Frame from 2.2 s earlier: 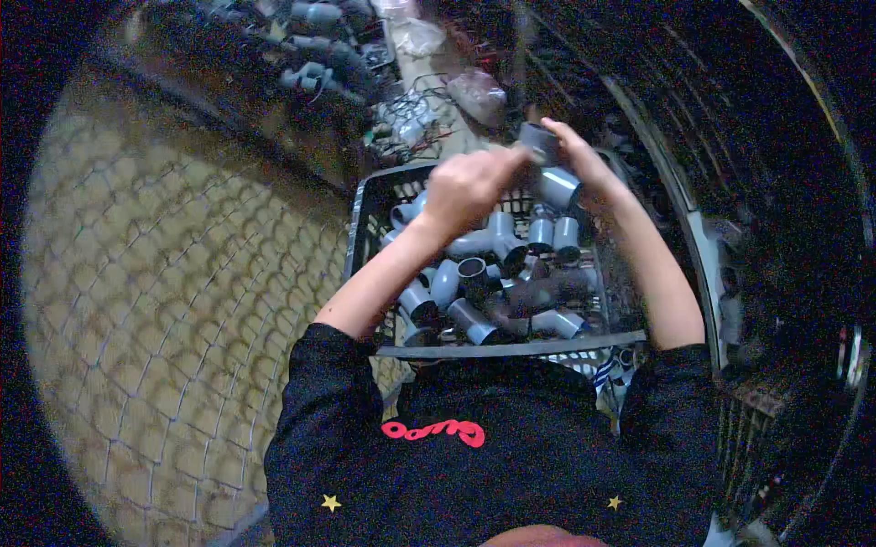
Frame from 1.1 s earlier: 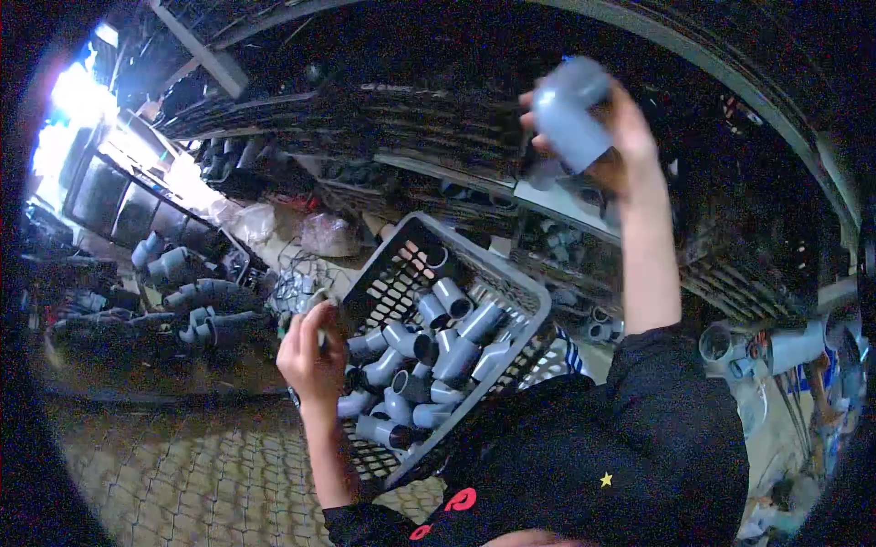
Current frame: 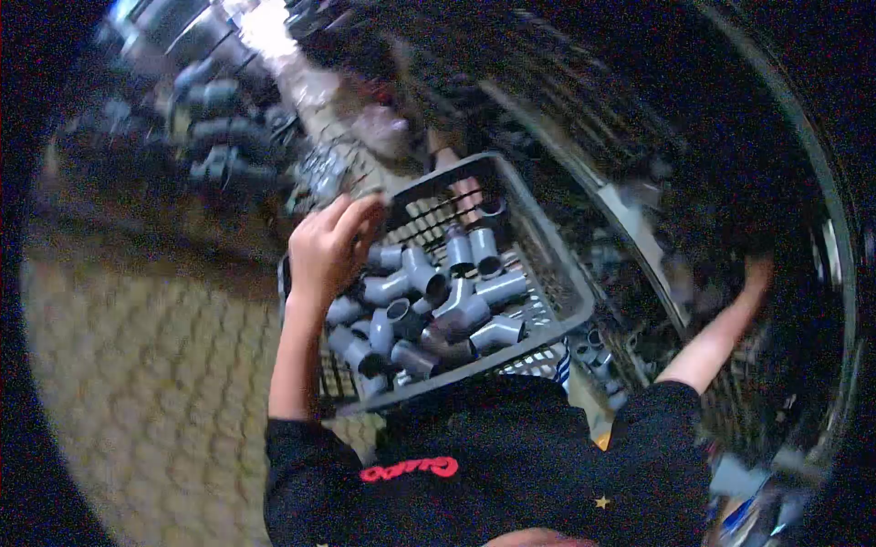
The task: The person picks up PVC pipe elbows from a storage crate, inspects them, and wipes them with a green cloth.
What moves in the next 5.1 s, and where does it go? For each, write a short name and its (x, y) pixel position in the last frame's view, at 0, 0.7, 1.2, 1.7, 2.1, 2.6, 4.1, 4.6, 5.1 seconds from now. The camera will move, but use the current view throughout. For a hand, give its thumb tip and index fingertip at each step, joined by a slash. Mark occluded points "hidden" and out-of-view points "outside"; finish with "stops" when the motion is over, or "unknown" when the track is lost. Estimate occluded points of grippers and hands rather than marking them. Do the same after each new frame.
small green cloth: (381, 204) (338, 183) (337, 181) (330, 171) (341, 196) (397, 211) (351, 192) (392, 206) (355, 193)
gray PVC elbow: (423, 273) (423, 273) (423, 273) (414, 270) (391, 193) (377, 195) (386, 193) (385, 196) (379, 201)
left hand: (365, 221)/(374, 201) (337, 205)/(334, 189) (334, 210)/(331, 188) (335, 193)/(324, 173) (346, 213)/(337, 200) (394, 239)/(393, 216) (362, 217)/(359, 190) (394, 233)/(395, 206) (359, 211)/(347, 186)
right hand: (745, 243)/(765, 241) (744, 232)/(761, 243) (670, 177)/(702, 169) (434, 280)/(401, 239) (416, 198)/(384, 157) (377, 203)/(366, 156) (402, 187)/(380, 168) (389, 198)/(383, 153) (382, 197)/(367, 159)

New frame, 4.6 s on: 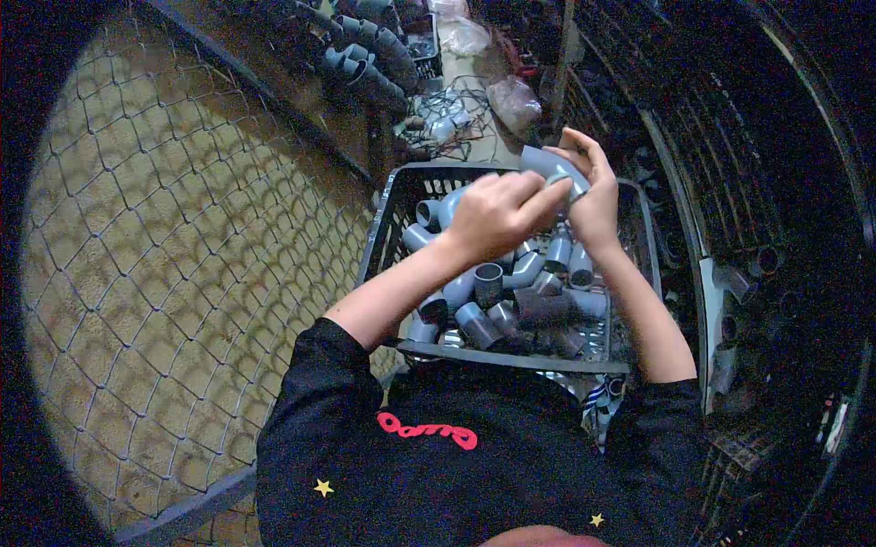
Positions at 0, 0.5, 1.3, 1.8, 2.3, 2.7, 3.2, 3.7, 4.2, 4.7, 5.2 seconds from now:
small green cloth: (560, 182) (531, 151) (523, 150) (563, 180) (533, 155) (545, 161) (525, 148) (515, 137) (540, 153) (518, 135) (515, 130)
gray PVC elbow: (556, 170) (557, 171) (558, 167) (551, 164) (549, 176) (551, 163) (545, 160) (543, 165) (554, 165) (540, 158) (545, 164)
left hand: (547, 205)/(565, 184) (524, 169)/(528, 141) (524, 175)/(530, 143) (547, 208)/(570, 183) (529, 186)/(539, 160) (536, 190)/(552, 158) (514, 173)/(529, 142) (506, 159)/(517, 133) (531, 185)/(546, 154) (515, 163)/(509, 136) (505, 152)/(512, 127)
right hand: (551, 173)/(565, 131) (552, 168)/(557, 129) (557, 166)/(553, 132) (556, 172)/(557, 131) (543, 176)/(543, 129) (556, 167)/(549, 134) (553, 169)/(550, 127) (547, 172)/(542, 129) (559, 165)/(551, 138) (535, 189)/(536, 130) (554, 143)/(536, 146)

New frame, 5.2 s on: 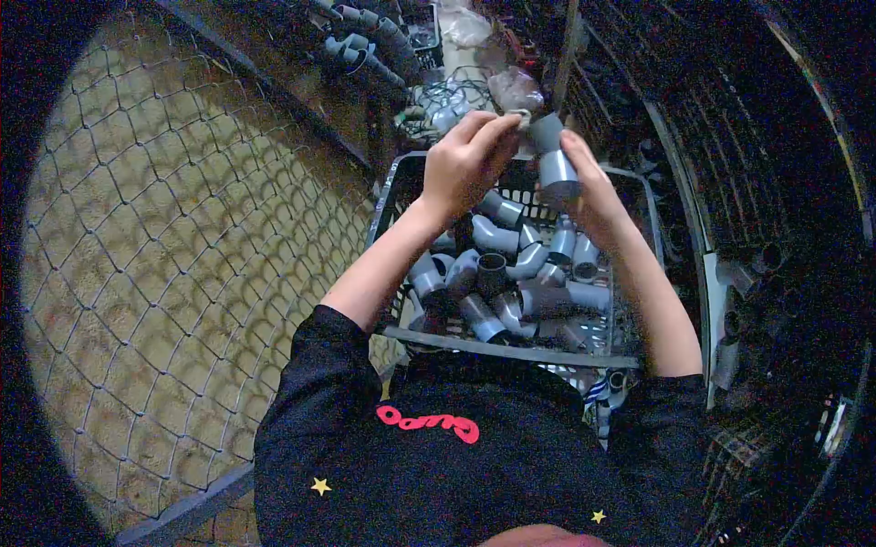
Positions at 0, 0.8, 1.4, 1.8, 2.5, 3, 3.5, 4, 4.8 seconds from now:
small green cloth: (521, 119) (547, 139) (520, 126) (523, 135) (534, 144) (514, 129) (526, 55) (599, 50) (506, 24)
gray PVC elbow: (552, 155) (557, 148) (545, 164) (545, 161) (547, 157) (539, 167) (539, 65) (587, 47) (534, 59)
left hand: (512, 141)/(519, 116) (538, 171)/(546, 148) (511, 153)/(526, 134) (517, 155)/(529, 139) (519, 164)/(539, 141) (513, 152)/(523, 130) (522, 73)/(525, 55) (598, 80)/(600, 71) (515, 47)/(519, 28)
right hand: (561, 133)/(542, 136) (575, 126)/(542, 138) (560, 134)/(540, 136) (560, 134)/(533, 144) (557, 136)/(540, 145) (551, 139)/(530, 161) (553, 34)/(525, 46) (612, 34)/(585, 49) (562, 29)/(534, 69)

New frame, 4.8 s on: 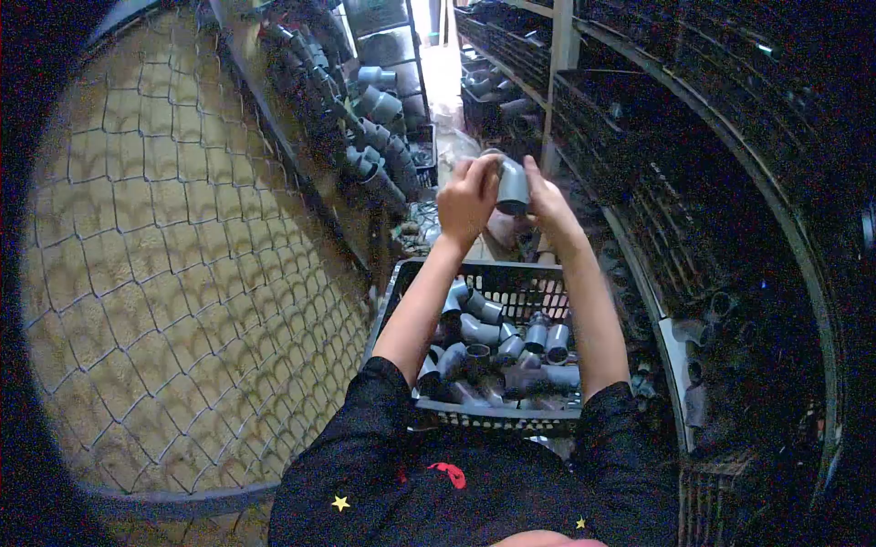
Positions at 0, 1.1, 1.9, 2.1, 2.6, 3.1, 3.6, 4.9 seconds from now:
small green cloth: (493, 157) (541, 184) (547, 175) (525, 165) (503, 156) (522, 170) (510, 133) (522, 157)
gray PVC elbow: (511, 182) (535, 176) (553, 178) (538, 192) (525, 193) (537, 203) (629, 254) (693, 359)
left hand: (497, 174)/(500, 160) (537, 201)/(542, 192) (543, 195)/(548, 184) (526, 189)/(532, 174) (506, 171)/(505, 163) (521, 184)/(522, 175) (506, 143)/(503, 135) (518, 165)/(518, 157)
right hand: (529, 159)/(511, 190) (545, 162)/(530, 178) (568, 152)/(546, 168) (547, 157)/(527, 173) (540, 159)/(513, 176) (533, 164)/(514, 191) (618, 275)/(628, 246) (679, 358)/(710, 354)

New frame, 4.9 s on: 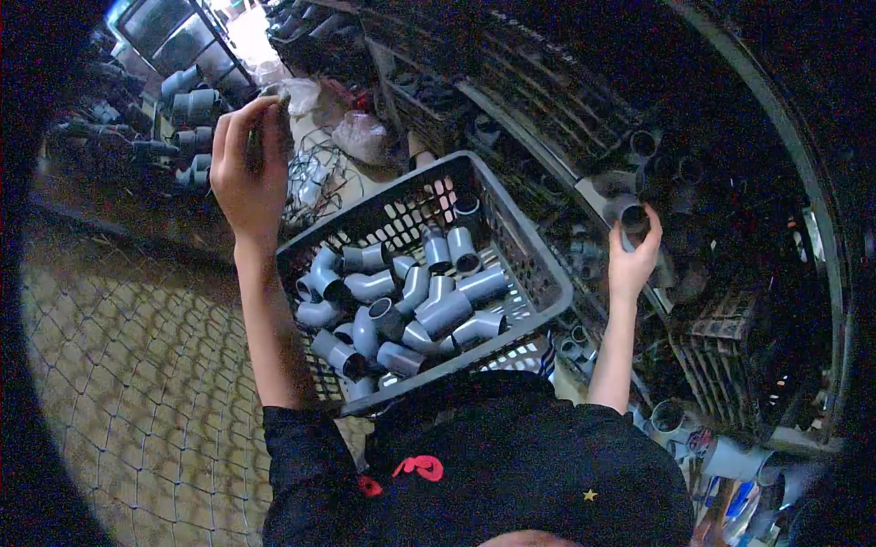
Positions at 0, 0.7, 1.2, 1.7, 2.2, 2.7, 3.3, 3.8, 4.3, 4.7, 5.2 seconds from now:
small green cloth: (276, 94) (268, 101) (225, 131) (246, 112) (246, 90) (162, 123) (191, 93) (261, 70) (277, 84) (284, 134) (246, 116)
gray PVC elbow: (463, 249) (463, 249) (426, 239) (265, 105) (286, 108) (212, 144) (235, 92) (303, 27) (292, 53) (301, 116) (271, 130)
left hand: (276, 108)/(272, 98) (265, 118)/(258, 101) (223, 145)/(221, 139) (245, 124)/(243, 115) (259, 107)/(249, 92) (160, 131)/(165, 122) (190, 114)/(193, 99) (265, 100)/(252, 63) (291, 110)/(266, 100) (287, 146)/(277, 131) (248, 130)/(243, 115)
right hand: (613, 222)/(649, 207) (394, 199)/(409, 206) (434, 250)/(432, 220) (279, 87)/(256, 92) (287, 85)/(288, 93) (223, 148)/(238, 134) (240, 64)/(255, 34) outside (313, 16)/(301, 42) (304, 78)/(287, 111) (264, 94)/(274, 111)

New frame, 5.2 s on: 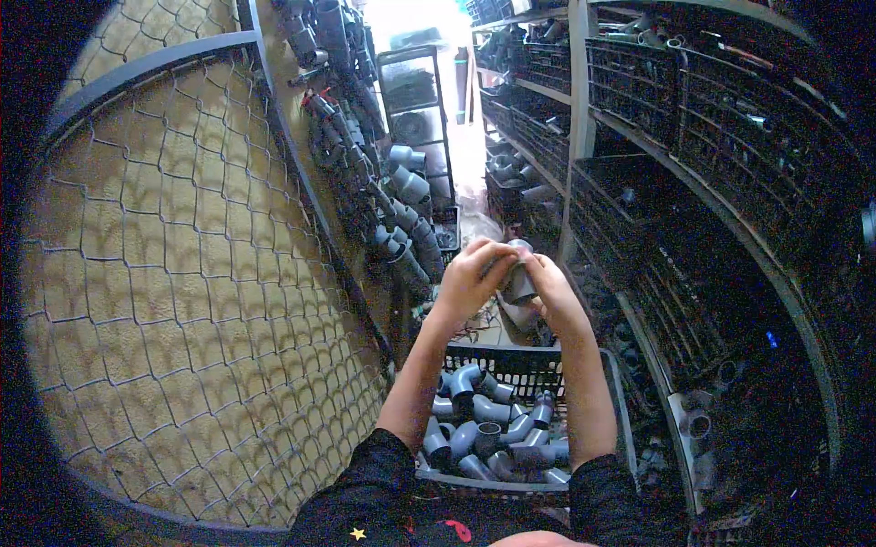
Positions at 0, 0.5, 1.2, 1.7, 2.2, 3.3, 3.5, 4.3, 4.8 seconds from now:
small green cloth: (515, 254) (525, 269) (519, 242) (529, 267) (531, 283) (532, 266) (545, 279) (528, 254) (534, 262)
gray PVC elbow: (519, 271) (536, 252) (535, 278) (531, 269) (541, 280) (547, 286) (552, 285) (542, 259) (539, 263)
left hand: (512, 263)/(513, 252) (521, 288)/(528, 276) (517, 257)/(519, 245) (522, 285)/(528, 272) (525, 292)/(533, 279) (533, 274)/(530, 260) (541, 284)/(543, 274) (529, 271)/(529, 261) (530, 281)/(534, 270)
right hand: (527, 247)/(518, 257) (548, 232)/(546, 230) (544, 249)/(524, 261) (534, 247)/(529, 254) (555, 247)/(524, 260) (553, 237)/(532, 256) (564, 237)/(536, 258) (572, 233)/(529, 239) (560, 239)/(532, 235)

